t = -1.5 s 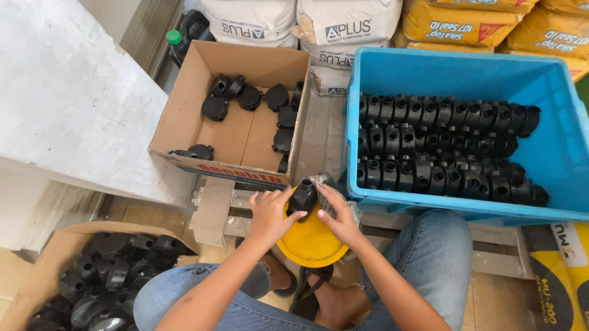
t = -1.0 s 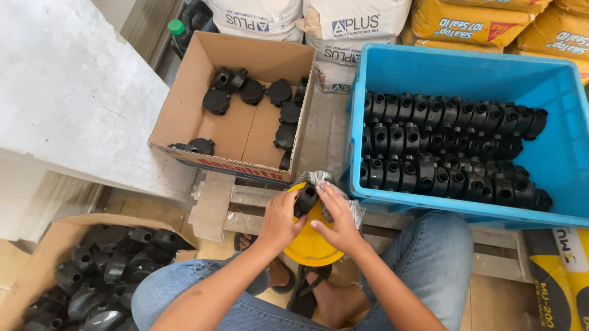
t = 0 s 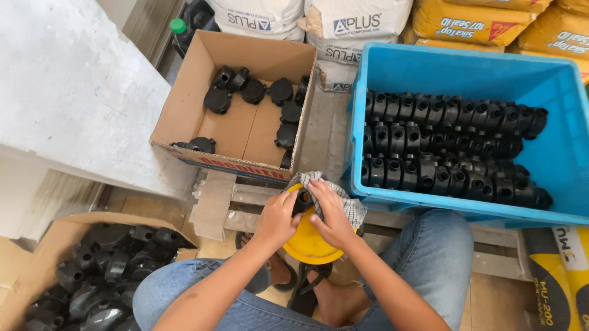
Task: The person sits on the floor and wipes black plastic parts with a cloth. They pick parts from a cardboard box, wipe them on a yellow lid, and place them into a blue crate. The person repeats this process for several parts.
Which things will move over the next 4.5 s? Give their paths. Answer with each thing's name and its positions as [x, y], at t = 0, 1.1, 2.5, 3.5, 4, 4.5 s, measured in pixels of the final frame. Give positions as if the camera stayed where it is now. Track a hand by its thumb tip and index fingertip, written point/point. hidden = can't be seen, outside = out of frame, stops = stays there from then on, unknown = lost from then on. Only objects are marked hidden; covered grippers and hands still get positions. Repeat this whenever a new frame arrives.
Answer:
grey checked cloth: [337, 195] [340, 194] [331, 194] [332, 180] [333, 193] [334, 194]
left hand: [302, 215]/[298, 191] [300, 219]/[296, 203] [305, 216]/[299, 196] stops
right hand: [307, 217]/[307, 184] [317, 200]/[317, 178] [310, 209]/[299, 191] [350, 181]/[343, 184] [313, 206]/[309, 189] [315, 205]/[313, 184]

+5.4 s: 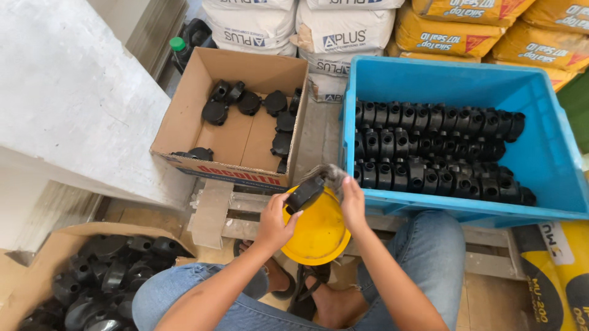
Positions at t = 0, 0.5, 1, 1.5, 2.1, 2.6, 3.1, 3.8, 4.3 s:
grey checked cloth: [331, 177] [328, 188] [329, 185] [331, 184] [331, 186] [332, 190] [325, 186] stops
left hand: [300, 212]/[290, 196] [306, 212]/[294, 193] [301, 212]/[294, 192] [301, 217]/[299, 195] [305, 219]/[304, 197] [303, 219]/[301, 195] [304, 212]/[295, 191] [305, 209]/[289, 189] [300, 214]/[291, 177]
right hand: [341, 177]/[336, 170] [321, 193]/[312, 183] [308, 205]/[303, 189] [313, 213]/[311, 185] [318, 208]/[319, 184] [305, 217]/[314, 186] [322, 191]/[316, 188] [310, 198]/[309, 192] [307, 205]/[302, 201]

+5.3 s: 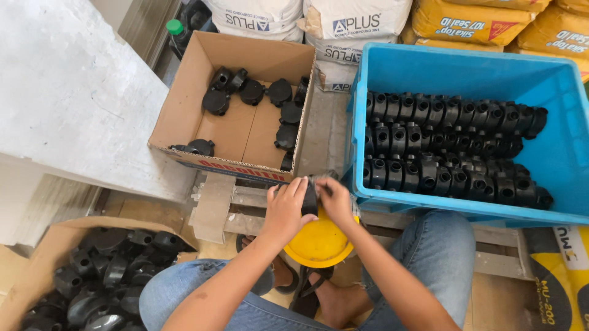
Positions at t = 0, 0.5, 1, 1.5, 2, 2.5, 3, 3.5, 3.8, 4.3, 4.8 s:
black round plastic junction box: [309, 198] [304, 203] [305, 203] [313, 194] [318, 199] [377, 167] [445, 140] [426, 147] [427, 149] [427, 146] [429, 144]
grey checked cloth: [333, 188] [337, 208] stops
left hand: [315, 218]/[306, 179] [310, 217]/[307, 186] [305, 201]/[305, 188] [321, 214]/[322, 201] [324, 214]/[323, 192] [375, 201]/[373, 152] [443, 161]/[453, 120] [429, 158]/[427, 132] [434, 168]/[428, 130] [435, 187]/[431, 137] [438, 177]/[431, 141]
right hand: [317, 188]/[314, 184] [321, 236]/[318, 235] [310, 227]/[318, 201] [306, 223]/[327, 187] [317, 215]/[331, 187] [372, 187]/[396, 159] [444, 144]/[469, 122] [430, 150]/[439, 134] [429, 148]/[438, 134] [428, 151]/[437, 135] [434, 149]/[445, 132]

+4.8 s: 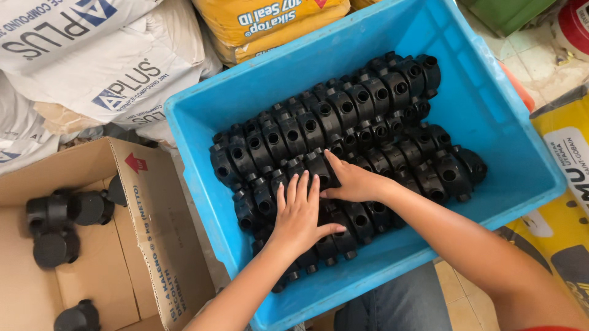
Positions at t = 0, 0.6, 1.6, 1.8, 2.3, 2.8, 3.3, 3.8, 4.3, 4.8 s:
grey checked cloth: outside outside outside outside outside outside outside outside outside [237, 329]
black round plastic junction box: [59, 209] [59, 209] [59, 209] [69, 212] [87, 204] [89, 306] outside outside outside outside
left hand: [344, 232]/[315, 178] [337, 227]/[311, 178] [67, 277]/[22, 257] [78, 269]/[39, 246] [71, 270]/[25, 251] outside outside outside outside outside
right hand: [321, 194]/[327, 151] [324, 195]/[329, 153] [49, 263]/[24, 222] [51, 249]/[39, 206] [77, 215]/[66, 206] outside outside outside outside outside

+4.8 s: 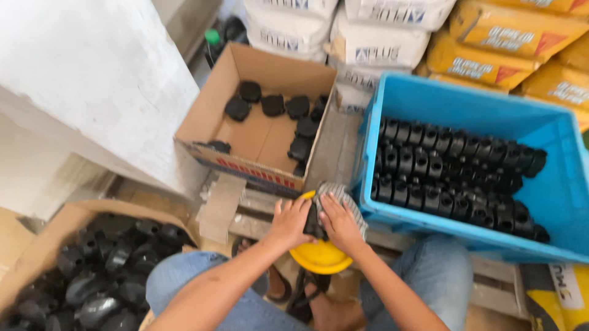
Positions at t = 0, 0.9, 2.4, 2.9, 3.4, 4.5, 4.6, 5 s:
grey checked cloth: [342, 206] [342, 212] [342, 209] [338, 211] [337, 215] stops
left hand: [314, 242]/[309, 201] [317, 242]/[307, 200] [318, 239]/[304, 199] [318, 236]/[303, 201] [319, 233]/[299, 195] [314, 235]/[292, 195] stops
right hand: [320, 214]/[320, 197] [322, 231]/[320, 211] [322, 226]/[322, 204] [316, 231]/[314, 208] [315, 227]/[307, 209] [303, 245]/[303, 227] [299, 233]/[300, 216] [305, 251]/[305, 229]

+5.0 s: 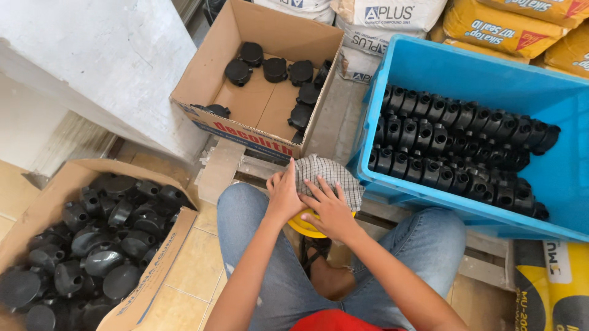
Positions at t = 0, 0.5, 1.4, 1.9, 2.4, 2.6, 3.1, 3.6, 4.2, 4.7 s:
grey checked cloth: [328, 181] [331, 180] [337, 182] [344, 180] [343, 182] [340, 176] [339, 179] [341, 181] [341, 186] [340, 187]
black round plastic junction box: [300, 187] [302, 185] [307, 182] [320, 189] [319, 190] [322, 184] [321, 187] [316, 189] [307, 195] [306, 196]
left hand: [308, 201]/[291, 160] [311, 204]/[291, 160] [317, 205]/[300, 167] [313, 198]/[321, 181] [319, 210]/[316, 185] [325, 210]/[319, 183] [329, 212]/[319, 184] [324, 209]/[317, 182] [305, 191]/[299, 177] [306, 194]/[304, 181]
right hand: [299, 216]/[300, 196] [305, 207]/[308, 182] [307, 192]/[313, 168] [314, 209]/[323, 175] [315, 202]/[315, 174] [321, 193]/[326, 169] [321, 195]/[321, 172] [317, 202]/[319, 174] [320, 214]/[316, 194] [318, 203]/[309, 182]

